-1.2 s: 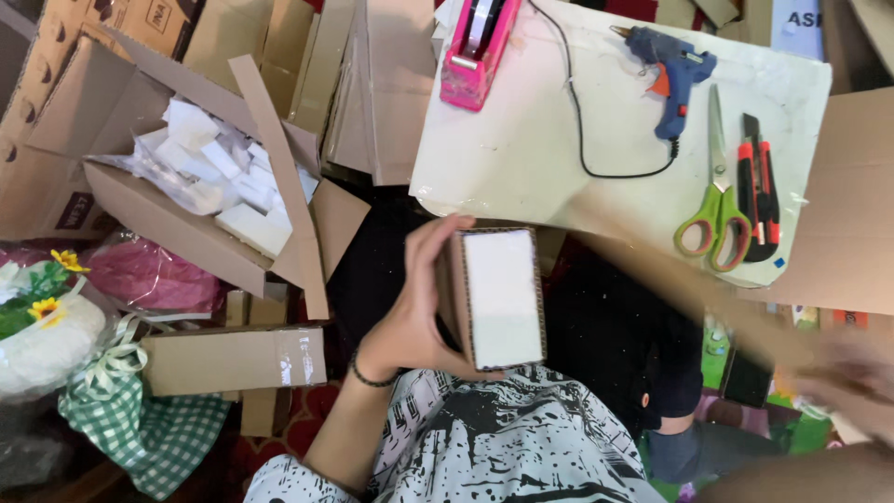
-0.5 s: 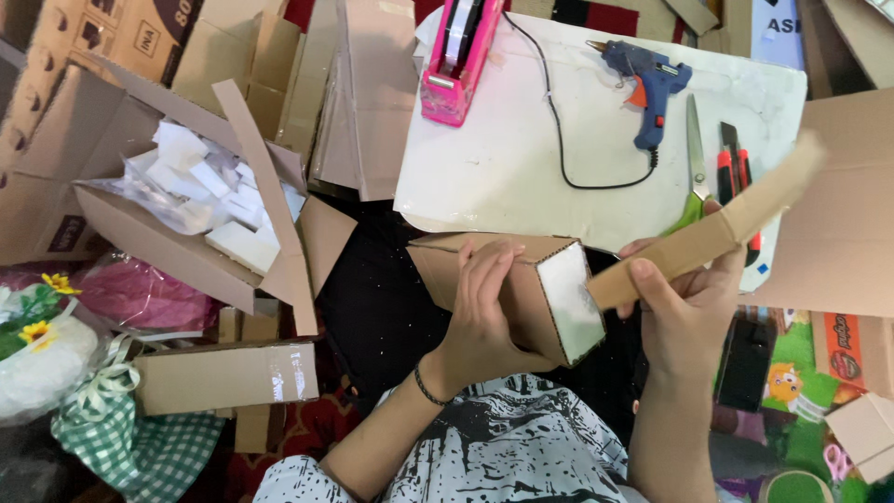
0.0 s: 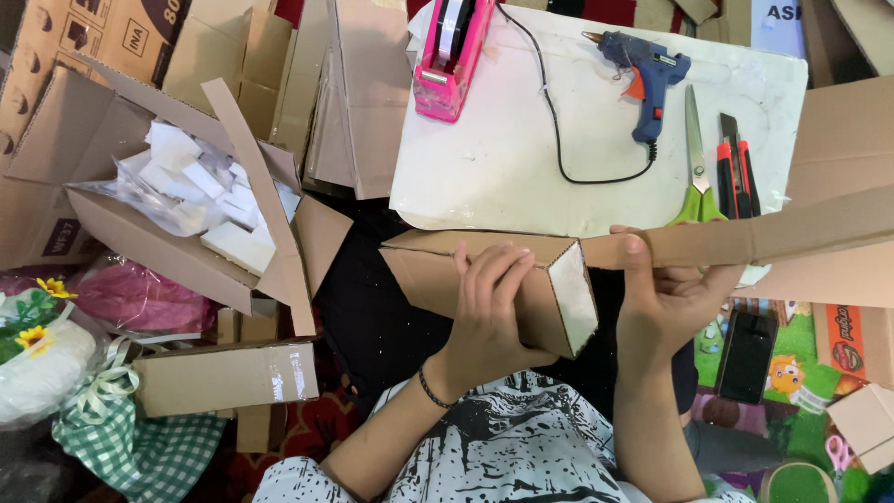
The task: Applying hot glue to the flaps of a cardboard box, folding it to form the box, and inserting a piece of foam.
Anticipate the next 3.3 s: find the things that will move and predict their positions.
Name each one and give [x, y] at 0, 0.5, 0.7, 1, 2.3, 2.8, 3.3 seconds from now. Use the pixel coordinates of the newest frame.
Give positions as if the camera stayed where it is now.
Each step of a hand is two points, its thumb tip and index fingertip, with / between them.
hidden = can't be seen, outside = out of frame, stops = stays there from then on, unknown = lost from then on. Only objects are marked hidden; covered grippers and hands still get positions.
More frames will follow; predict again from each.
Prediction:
long cardboard strip: [754, 239] [741, 243] [733, 250] [730, 250] [739, 274] [727, 284] [731, 267]
left hand: [574, 345]/[529, 259] [552, 316]/[535, 251] stops
right hand: [635, 237]/[708, 222] [605, 249]/[671, 231] [599, 248]/[655, 240] [597, 249]/[640, 248] [596, 275]/[638, 270] [588, 277]/[625, 274] [575, 269]/[611, 259]

